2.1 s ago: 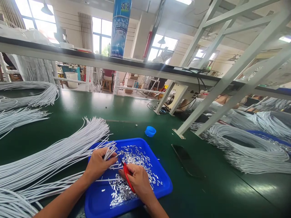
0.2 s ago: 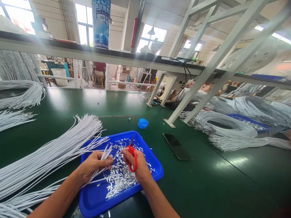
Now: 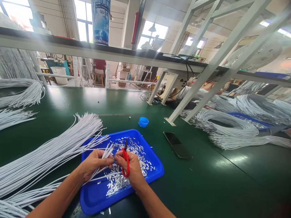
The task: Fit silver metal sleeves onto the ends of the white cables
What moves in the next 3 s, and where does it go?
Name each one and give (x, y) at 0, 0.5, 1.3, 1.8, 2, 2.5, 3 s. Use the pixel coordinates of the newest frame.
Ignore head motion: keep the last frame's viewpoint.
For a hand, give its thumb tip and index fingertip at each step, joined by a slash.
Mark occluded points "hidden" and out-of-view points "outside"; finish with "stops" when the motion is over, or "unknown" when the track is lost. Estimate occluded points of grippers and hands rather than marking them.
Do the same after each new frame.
red-handled scissors: (126, 161) (133, 155) (125, 158) (123, 159) (123, 161) (125, 172) (130, 159)
small bunch of white cables: (59, 183) (58, 183) (54, 185) (48, 189) (46, 190) (42, 193) (54, 185)
left hand: (146, 162)/(145, 165) (146, 161)/(147, 158) (142, 157)/(142, 154) (142, 155)/(142, 153) (142, 154)/(143, 150) (138, 147)/(139, 147) (149, 162)/(147, 159)
right hand: (146, 159)/(146, 160) (155, 151)/(156, 155) (150, 158)/(155, 157) (156, 156)/(157, 159) (154, 157)/(158, 165) (146, 174)/(151, 176) (152, 155)/(152, 158)

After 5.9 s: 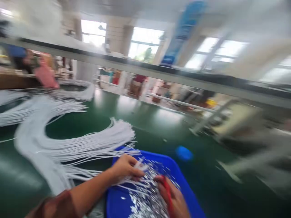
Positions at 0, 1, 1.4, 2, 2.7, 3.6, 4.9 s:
red-handled scissors: (167, 191) (159, 176) (157, 173) (158, 177) (163, 167) (165, 168) (163, 158)
small bunch of white cables: (84, 174) (121, 161) (120, 162) (119, 162) (121, 161) (118, 162) (151, 162)
left hand: (180, 176)/(176, 176) (185, 172)/(179, 175) (185, 172)/(178, 174) (185, 174)/(177, 175) (189, 181)/(179, 184) (185, 178)/(178, 177) (184, 174)/(177, 179)
right hand: (190, 188)/(188, 188) (182, 187)/(197, 204) (181, 185)/(192, 200) (181, 185)/(195, 202) (188, 179)/(183, 181) (189, 180)/(188, 177) (188, 177)/(190, 185)

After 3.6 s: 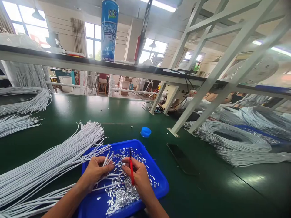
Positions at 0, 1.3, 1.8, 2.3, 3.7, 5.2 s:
red-handled scissors: (131, 167) (130, 158) (133, 158) (136, 159) (126, 178) (131, 167)
small bunch of white cables: (63, 193) (112, 169) hidden hidden (65, 192) (69, 190)
right hand: (153, 167)/(154, 165) (155, 164)/(157, 170) unknown

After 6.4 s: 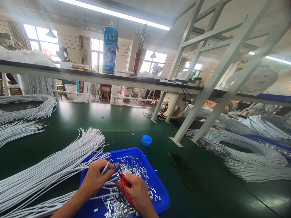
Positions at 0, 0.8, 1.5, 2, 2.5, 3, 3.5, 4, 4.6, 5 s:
red-handled scissors: (125, 187) (123, 180) (124, 182) (120, 186) (118, 193) (116, 197) (116, 197) (116, 187) (118, 182) (117, 192)
small bunch of white cables: (64, 199) (70, 195) (48, 204) (48, 205) (41, 209) (42, 210) (43, 208) (49, 206) (49, 204) (46, 207)
left hand: (146, 171)/(145, 173) (149, 178)/(144, 187) (141, 187)/(137, 184) (142, 186)/(142, 185) (139, 175)/(139, 175) (139, 177)/(138, 179) (141, 178)/(140, 183) (143, 181)/(139, 187) (139, 174)/(139, 171) (139, 174)/(139, 176)
right hand: (149, 182)/(161, 191) (150, 178)/(152, 184) (147, 178)/(146, 177) (144, 178)/(145, 182) (144, 184)/(148, 188) (145, 191)/(158, 197) (144, 190)/(154, 198) (143, 178)/(144, 185) (145, 183)/(148, 182) (145, 187)/(156, 196)

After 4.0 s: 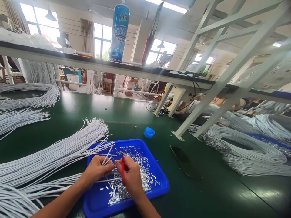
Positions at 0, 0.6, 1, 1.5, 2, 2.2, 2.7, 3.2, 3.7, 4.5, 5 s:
red-handled scissors: (123, 170) (125, 166) (124, 174) (122, 176) (126, 164) (121, 168) (132, 160) (129, 165) (127, 168) (128, 168) (136, 159)
small bunch of white cables: (66, 182) (65, 180) (63, 182) (64, 181) (71, 177) (72, 176) (78, 173) (73, 175) (72, 176) (77, 176) (78, 173)
left hand: (148, 166)/(145, 172) (144, 160)/(144, 158) (145, 160)/(144, 162) (145, 162)/(144, 168) (148, 167)/(144, 174) (148, 167)/(143, 174) (151, 173)/(149, 176) (149, 157)/(148, 157) (149, 158)/(149, 157) (149, 158)/(150, 157) (152, 159)/(148, 164)
right hand: (148, 164)/(149, 170) (150, 168)/(152, 168) (149, 171)/(160, 180) (146, 173)/(156, 183) (149, 165)/(147, 168) (151, 166)/(152, 172) (154, 163)/(154, 167) (152, 167)/(155, 171) (151, 168)/(162, 178) (150, 170)/(157, 180) (157, 162)/(156, 165)

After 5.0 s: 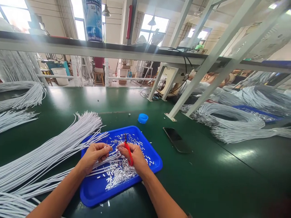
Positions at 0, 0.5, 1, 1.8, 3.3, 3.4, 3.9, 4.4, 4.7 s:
red-handled scissors: (128, 151) (126, 152) (134, 145) (137, 146) (119, 164) (119, 164) (126, 149) (141, 135) (136, 135)
small bunch of white cables: (63, 177) (67, 173) (64, 175) (64, 179) (57, 183) (56, 182) (72, 170) (64, 173) (58, 172)
left hand: (144, 149)/(141, 154) (146, 156)/(142, 160) (145, 153)/(139, 161) (146, 156)/(144, 162) (141, 151)/(141, 153) (141, 151)/(141, 157) (146, 156)/(141, 163) (140, 163)/(143, 148) (128, 172)/(133, 155)
right hand: (150, 150)/(149, 153) (150, 150)/(151, 157) (157, 143)/(158, 147) (162, 142)/(160, 153) (143, 159)/(154, 166) (143, 160)/(153, 167) (147, 154)/(145, 156) (167, 136)/(166, 143) (162, 141)/(161, 143)

